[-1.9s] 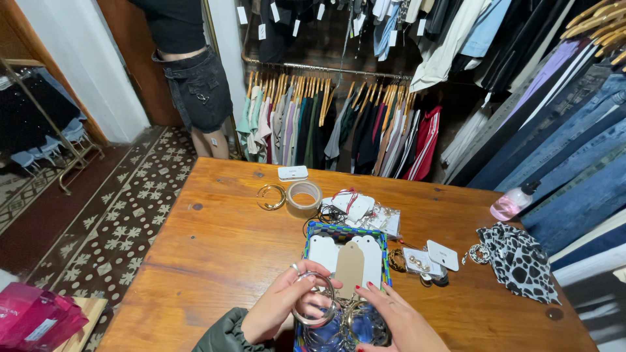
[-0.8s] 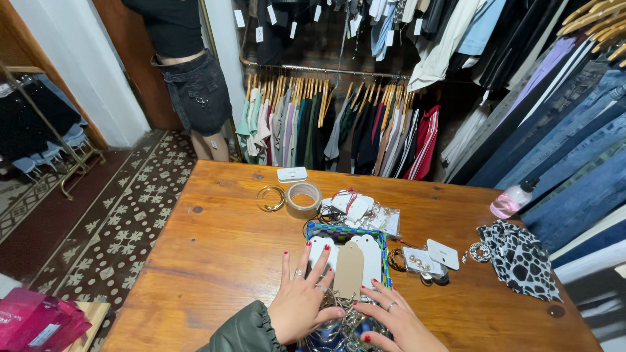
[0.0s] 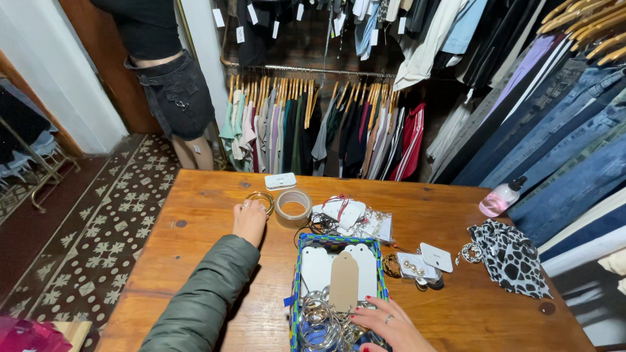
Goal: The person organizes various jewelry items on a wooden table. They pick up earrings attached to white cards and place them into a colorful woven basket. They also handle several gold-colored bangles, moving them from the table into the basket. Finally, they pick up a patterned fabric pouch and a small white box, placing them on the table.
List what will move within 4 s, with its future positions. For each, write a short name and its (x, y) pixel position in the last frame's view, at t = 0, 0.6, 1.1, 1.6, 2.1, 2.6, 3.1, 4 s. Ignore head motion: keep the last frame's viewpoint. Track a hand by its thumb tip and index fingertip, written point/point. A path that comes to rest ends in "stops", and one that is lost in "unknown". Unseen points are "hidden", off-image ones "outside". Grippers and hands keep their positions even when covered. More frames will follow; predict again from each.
gold cuff bangle: (259, 203) (246, 209) (330, 307) (331, 301) (313, 269) (343, 295) (360, 316) hidden
left hand: (266, 214)/(263, 213) (237, 217)/(244, 222) (308, 294)/(304, 311) (312, 277)/(313, 293) (309, 279)/(315, 272) (331, 307)/(342, 301) (355, 342)/(357, 280) (324, 319)/(319, 310)
right hand: (360, 344)/(351, 317) (361, 333)/(349, 316) (372, 307)/(348, 279) (364, 323)/(358, 329) (377, 323)/(371, 328) (377, 312)/(368, 288) (376, 311)/(366, 284) (358, 320)/(346, 304)

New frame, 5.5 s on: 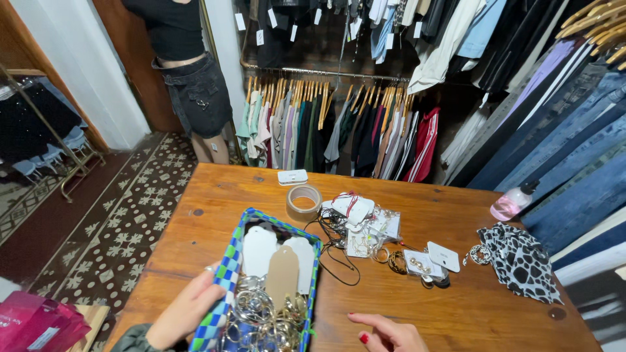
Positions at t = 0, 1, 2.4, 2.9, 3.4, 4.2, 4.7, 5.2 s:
colorful woven basket: (262, 291) (225, 195) stops
black and white patterned pouch: hidden hidden (574, 249) (367, 303) (351, 314) (355, 314) (342, 314) (341, 317)
earrings on card in clear packet: (421, 263) (421, 263) (421, 263) (421, 263) (417, 264) (377, 260) (374, 276) (371, 277)
left hand: (223, 286)/(233, 263) (191, 187)/(200, 181) (334, 312)/(343, 301) (368, 295)/(368, 282) (353, 297)/(358, 278) (361, 292)/(353, 283) (356, 288)/(351, 276) (361, 291)/(357, 278)
right hand: (362, 335)/(350, 315) (381, 345)/(372, 330) (572, 269)/(566, 280) (389, 309)/(378, 313) (418, 277)/(404, 244) (392, 265)/(397, 253) (385, 278)/(385, 263) (378, 278)/(376, 265)

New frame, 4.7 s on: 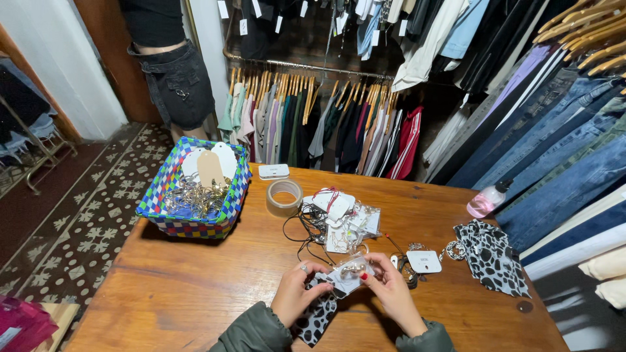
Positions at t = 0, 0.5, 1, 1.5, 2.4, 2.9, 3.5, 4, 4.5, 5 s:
black and white patterned pouch: (317, 312) (314, 316) (315, 317) (315, 316) (336, 323) (339, 309) (325, 319) (338, 320) (347, 327) (337, 325)
earrings on card in clear packet: (350, 274) (347, 275) (338, 281) (328, 273) (337, 286) (334, 282) (330, 277) hidden hidden hidden
left hand: (332, 286)/(327, 273) (336, 289)/(332, 276) (331, 284)/(325, 282) (322, 273)/(318, 278) (330, 283)/(323, 287) (332, 290)/(334, 269) (327, 278)/(330, 265) (338, 293)/(340, 280) (337, 293)/(336, 293) (337, 299)/(337, 272)
right hand: (360, 275)/(361, 261) (353, 276)/(352, 263) (340, 284)/(340, 268) (332, 296)/(331, 269) (335, 287)/(331, 281) (341, 283)/(340, 265) (341, 295)/(342, 292) (357, 281)/(356, 285) (352, 290)/(346, 287) (353, 305)/(356, 312)

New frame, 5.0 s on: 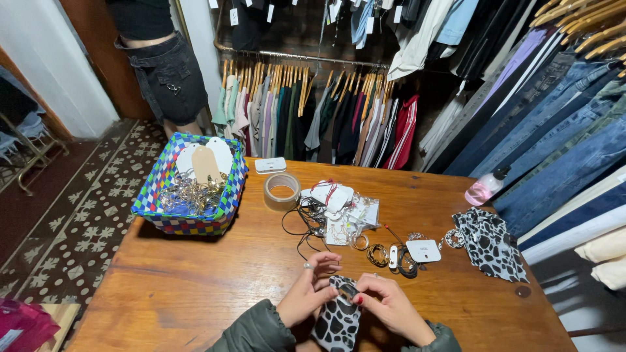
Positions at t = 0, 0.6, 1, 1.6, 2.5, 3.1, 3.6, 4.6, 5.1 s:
black and white patterned pouch: (337, 317) (345, 309) (425, 277) (425, 198) (406, 200) stops
black and white patterned pouch: hidden hidden hidden hidden (484, 227) (492, 226) (331, 296) (324, 304) (322, 308)
white card with red cord necklace: (332, 194) (332, 194) (332, 194) (332, 194) (332, 194) (332, 194) (332, 194) (344, 175) (326, 184)
left hand: (337, 291)/(337, 264) (350, 314)/(350, 297) (349, 311)/(351, 302) (346, 300)/(349, 297) (345, 308)/(350, 302) (345, 299)/(349, 292) (325, 277)/(328, 263) (327, 269)/(320, 246) (317, 257)/(301, 230)
right hand: (353, 297)/(357, 303) (350, 290)/(347, 279) (432, 255)/(425, 256) (430, 181)/(428, 184) (477, 229)/(484, 239) (501, 236)/(501, 239) (352, 260)/(347, 258) (357, 170)/(357, 172) (345, 184)/(348, 191)

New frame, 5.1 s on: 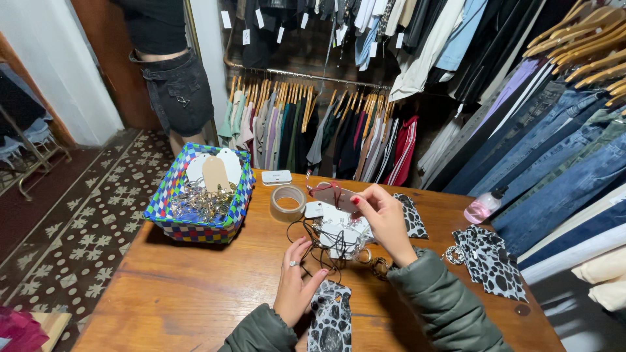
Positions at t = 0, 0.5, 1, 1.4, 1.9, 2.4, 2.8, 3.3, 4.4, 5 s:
white card with red cord necklace: (336, 198) (319, 239) (324, 241) (319, 247) (321, 250) (321, 257) (347, 249) (365, 258) (360, 254) (354, 262)
left hand: (324, 270)/(309, 242) (303, 259)/(284, 230) (301, 257)/(303, 252) (301, 256)/(297, 249) (305, 260)/(296, 260) (308, 262)/(300, 267) (325, 281)/(318, 265) (333, 304)/(324, 297) (323, 298)/(326, 291) (329, 296)/(328, 287)
right hand: (354, 198)/(357, 205) (333, 236)/(335, 242) (338, 242)/(341, 249) (333, 249)/(336, 256) (334, 251)/(336, 256) (324, 262)/(327, 257) (349, 255)/(352, 245) (364, 262)/(368, 254) (360, 259)/(366, 251) (353, 266)/(358, 257)

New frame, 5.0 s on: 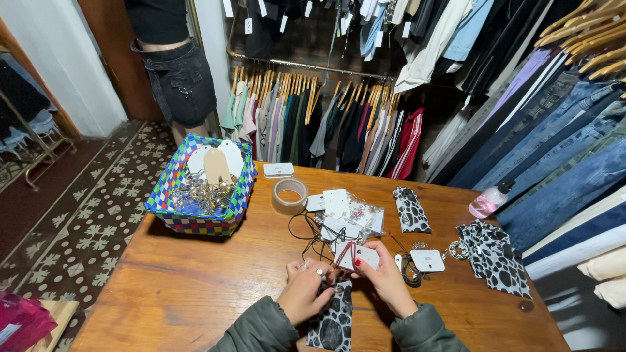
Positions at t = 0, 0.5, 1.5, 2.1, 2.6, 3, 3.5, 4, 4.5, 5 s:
black and white patterned pouch: (332, 314) (323, 313) (320, 306) (317, 311) (318, 305) (307, 321) (300, 326) (295, 328) (292, 335) (296, 318)
white card with red cord necklace: (356, 256) (350, 267) (351, 276) (348, 281) (351, 275) (345, 284) (337, 288) (333, 294) (331, 294) (335, 287)
left hand: (331, 289)/(330, 281) (327, 280)/(324, 285) (321, 289)/(324, 283) (330, 279)/(330, 277) (327, 281)/(333, 276) (325, 300)/(322, 286) (309, 311)/(309, 297) (304, 311)/(307, 304) (296, 325)/(299, 313) (310, 299)/(310, 294)
right hand: (355, 260)/(360, 251) (350, 269)/(354, 260) (351, 277)/(355, 270) (344, 286)/(348, 275) (347, 277)/(350, 266) (345, 285)/(345, 274) (336, 291)/(339, 279) (332, 297)/(332, 285) (332, 297)/(333, 284) (333, 291)/(336, 280)

